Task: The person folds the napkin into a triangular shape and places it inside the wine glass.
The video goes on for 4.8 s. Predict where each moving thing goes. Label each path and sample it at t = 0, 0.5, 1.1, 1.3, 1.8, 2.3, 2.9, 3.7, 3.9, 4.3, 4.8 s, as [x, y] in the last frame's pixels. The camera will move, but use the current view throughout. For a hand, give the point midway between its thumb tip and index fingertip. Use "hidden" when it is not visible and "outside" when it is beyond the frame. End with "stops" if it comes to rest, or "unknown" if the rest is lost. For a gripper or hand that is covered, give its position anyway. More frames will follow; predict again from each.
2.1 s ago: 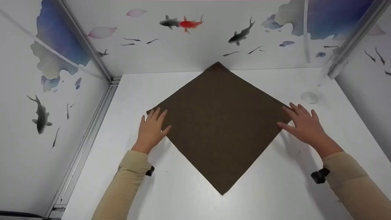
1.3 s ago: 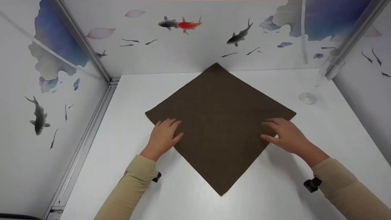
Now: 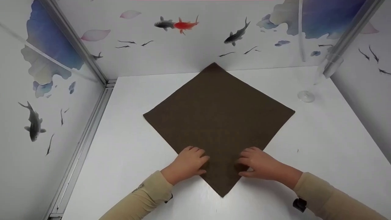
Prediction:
left hand: [209, 166] [210, 177] [211, 180] [211, 180] [216, 180] [224, 180] [224, 167] [220, 153] [217, 153] [211, 146] [203, 147]
right hand: [240, 170] [240, 178] [239, 177] [239, 176] [239, 173] [239, 169] [240, 162] [240, 153] [239, 149] [239, 143] [239, 134]

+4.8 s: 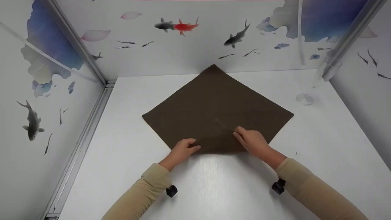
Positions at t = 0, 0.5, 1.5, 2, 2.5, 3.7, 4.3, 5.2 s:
left hand: [201, 148] [196, 144] [197, 150] [198, 139] [199, 131] [168, 127] [170, 122] [171, 114]
right hand: [237, 136] [237, 133] [240, 138] [238, 129] [236, 115] [235, 94] [232, 90] [225, 85]

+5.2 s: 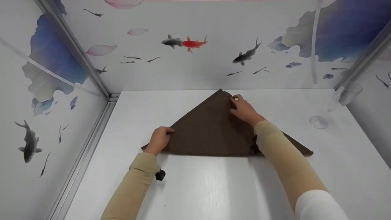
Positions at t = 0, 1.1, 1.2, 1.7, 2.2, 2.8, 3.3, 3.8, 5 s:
left hand: [175, 134] [177, 124] [177, 124] [177, 123] [177, 123] [183, 124] [191, 130] [200, 137] [221, 154]
right hand: [233, 104] [229, 101] [229, 101] [227, 100] [228, 97] [236, 107] [241, 118] [239, 131] [231, 154]

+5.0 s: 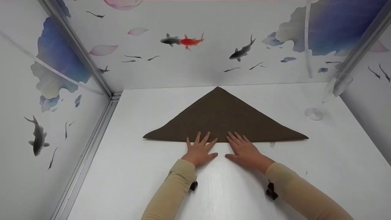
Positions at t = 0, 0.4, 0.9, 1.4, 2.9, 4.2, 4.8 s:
right hand: [229, 146] [236, 145] [252, 144] [270, 144] [264, 144] [229, 146] [229, 146]

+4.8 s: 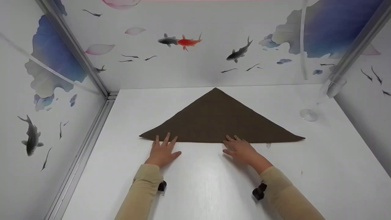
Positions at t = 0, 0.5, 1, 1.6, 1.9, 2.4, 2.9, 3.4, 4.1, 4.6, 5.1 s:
left hand: [181, 144] [168, 141] [174, 139] [194, 134] [206, 132] [210, 131] [210, 131] [208, 128] [206, 123] [204, 120] [204, 119]
right hand: [226, 147] [226, 146] [226, 146] [241, 135] [243, 132] [241, 131] [241, 132] [238, 133] [235, 133] [232, 132] [230, 132]

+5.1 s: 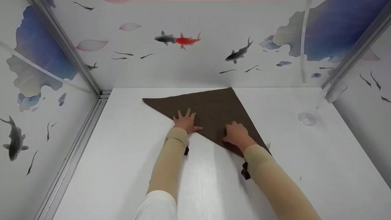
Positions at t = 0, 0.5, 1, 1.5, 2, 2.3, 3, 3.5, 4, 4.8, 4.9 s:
left hand: [201, 121] [202, 121] [209, 126] [219, 133] [218, 132] [219, 133] [217, 131] [215, 131] unknown
right hand: [228, 135] [230, 132] [239, 136] [251, 150] [252, 150] [252, 150] [245, 152] [241, 152] [236, 153] [230, 152] [230, 151]

